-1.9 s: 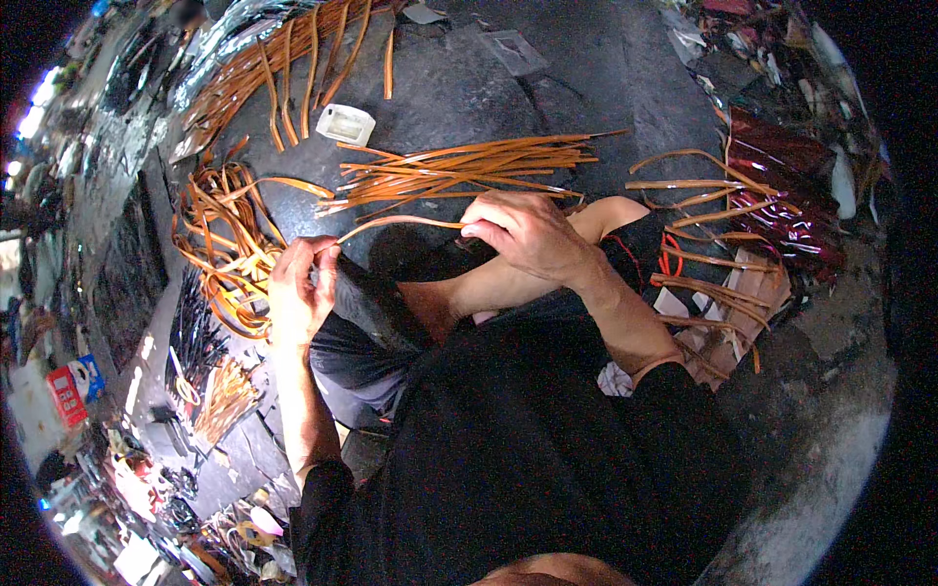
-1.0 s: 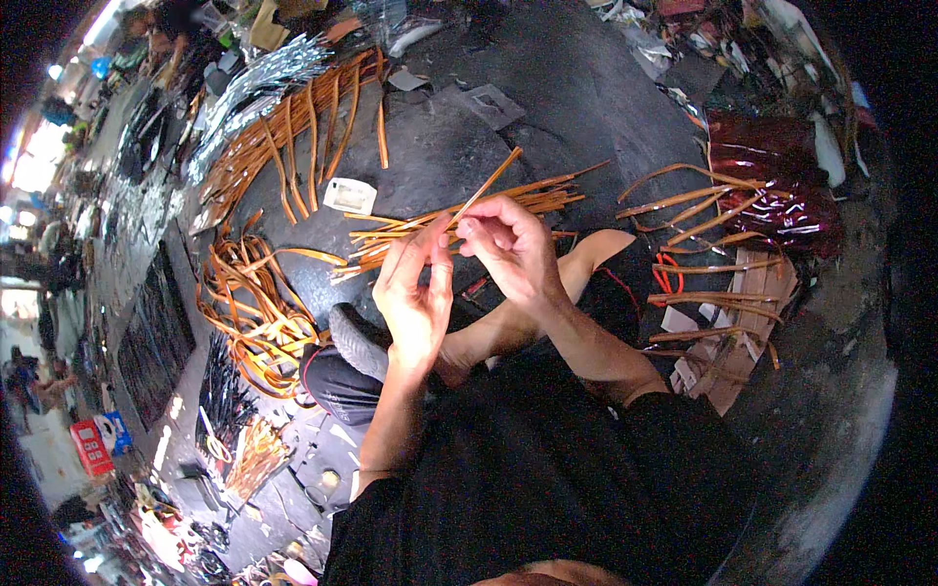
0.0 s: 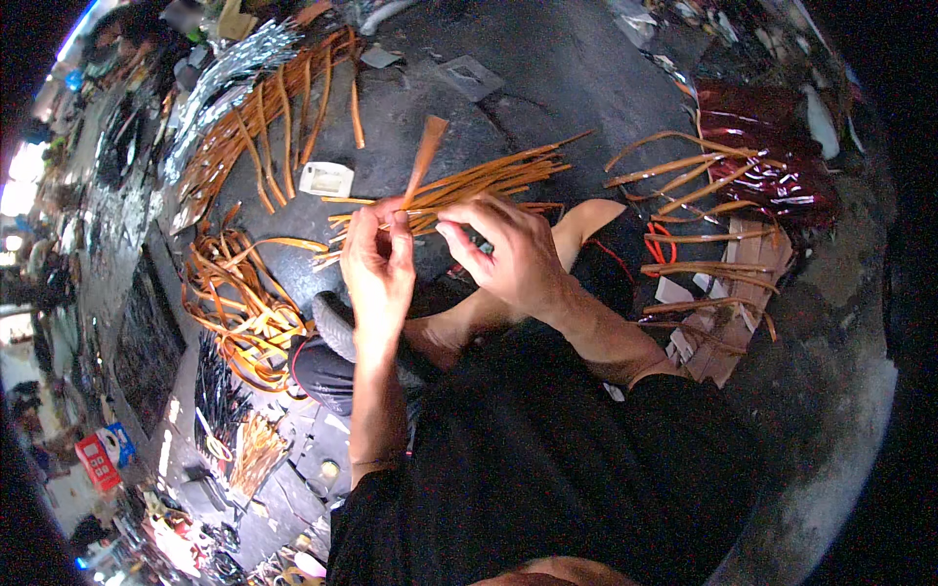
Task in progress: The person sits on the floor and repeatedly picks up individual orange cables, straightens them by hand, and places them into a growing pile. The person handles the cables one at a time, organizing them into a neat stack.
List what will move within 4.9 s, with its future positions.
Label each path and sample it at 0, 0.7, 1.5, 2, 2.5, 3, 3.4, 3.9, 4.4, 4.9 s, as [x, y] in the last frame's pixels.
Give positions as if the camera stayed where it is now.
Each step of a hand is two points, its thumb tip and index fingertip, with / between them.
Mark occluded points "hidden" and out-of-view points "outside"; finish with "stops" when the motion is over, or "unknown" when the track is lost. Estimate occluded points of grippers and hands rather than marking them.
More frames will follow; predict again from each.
bundle of straight orange cables: [457, 186] [433, 201] [408, 207] [339, 83] [349, 104] [298, 119] [302, 132] [413, 197] [424, 188] [424, 188]
left hand: [402, 217]/[401, 211] [368, 228]/[365, 223] [353, 191]/[374, 184] [427, 92]/[379, 44] [369, 74]/[388, 83] [245, 79]/[277, 67] [274, 106]/[319, 94] [357, 215]/[387, 220] [407, 225]/[418, 216] [427, 227]/[433, 217]
right hand: [448, 235]/[444, 211] [462, 220]/[451, 165] [423, 223]/[418, 195] [398, 176]/[401, 146] [405, 162]/[415, 121] [449, 120]/[449, 113] [330, 133]/outside [448, 212]/[423, 163] [601, 155]/[600, 140] [459, 121]/[453, 113]

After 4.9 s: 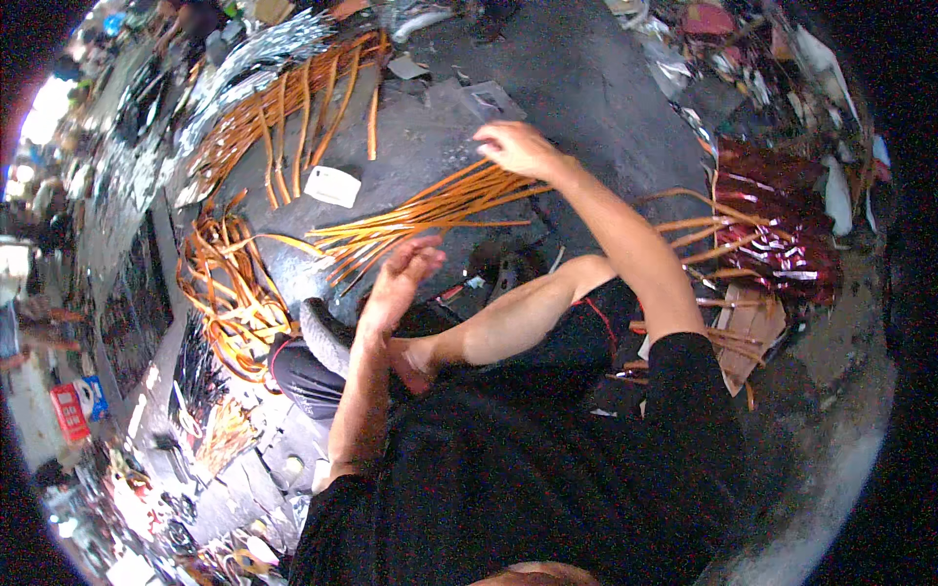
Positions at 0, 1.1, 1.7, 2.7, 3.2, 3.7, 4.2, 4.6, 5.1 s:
orange cable: hidden [573, 74] [739, 200] [679, 251] [615, 236] [550, 250] [426, 235] [402, 244] [381, 259]
tan rectangular card: hidden hidden hidden [409, 108] [334, 174] [326, 181] stops
left hand: [430, 254]/[438, 243] [405, 237]/[409, 223] [598, 276]/[620, 247] [392, 122]/[402, 119] [328, 198]/[342, 198] [321, 208]/[322, 216] [379, 215]/[385, 199] [358, 250]/[368, 223] [324, 261]/[353, 228]
right hand: [483, 150]/[479, 140] outside unknown

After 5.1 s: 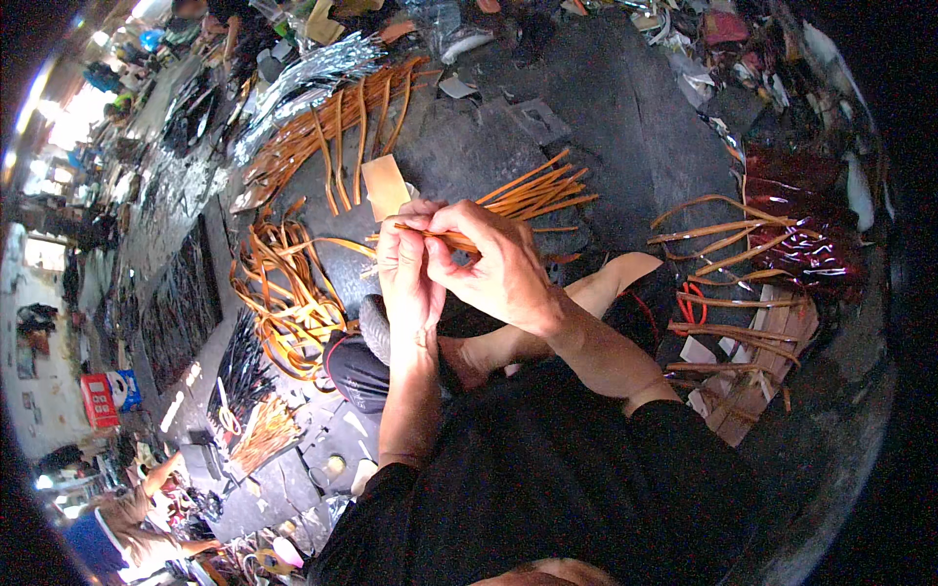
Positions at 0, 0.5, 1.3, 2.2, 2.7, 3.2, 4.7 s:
orange cable: [447, 239] [437, 255] [377, 277] [391, 274] [396, 362] [441, 308] hidden
left hand: [397, 240]/[421, 214] [333, 250]/[344, 230] [202, 270]/[201, 268] [199, 271]/[203, 271] [250, 332]/[239, 310] [470, 309]/[470, 297] [357, 225]/[358, 219]
right hand: [428, 250]/[435, 231] [430, 264]/[433, 249] [485, 294]/[484, 284] [528, 291]/[535, 279] [472, 327]/[476, 314] [486, 309]/[484, 294] [600, 172]/[601, 151]

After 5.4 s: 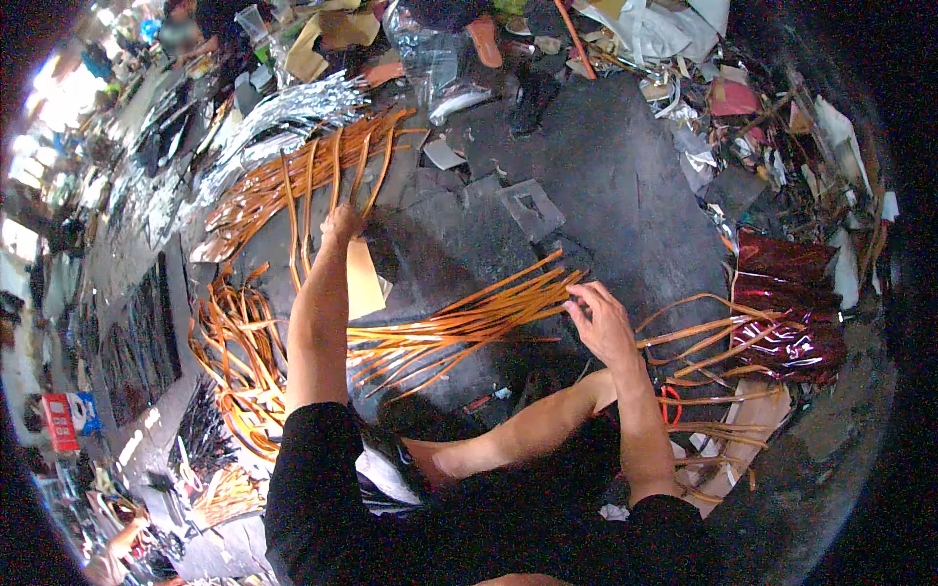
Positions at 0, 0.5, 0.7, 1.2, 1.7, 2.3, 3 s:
long orange cable: [361, 168] [376, 159] [457, 202] [454, 284] [522, 253] [630, 320] [624, 246]
left hand: [360, 218]/[351, 210] [426, 147]/[436, 139] [515, 277]/[528, 269] [430, 387]/[436, 376] [327, 411]/[330, 397] [395, 427]/[399, 412] [512, 331]/[516, 320]
right hand: [571, 305]/[572, 289] [566, 301]/[567, 290] [563, 302]/[565, 272] [486, 318]/[485, 307] [567, 172]/[573, 171] [614, 241]/[621, 240] [658, 245]/[677, 205]

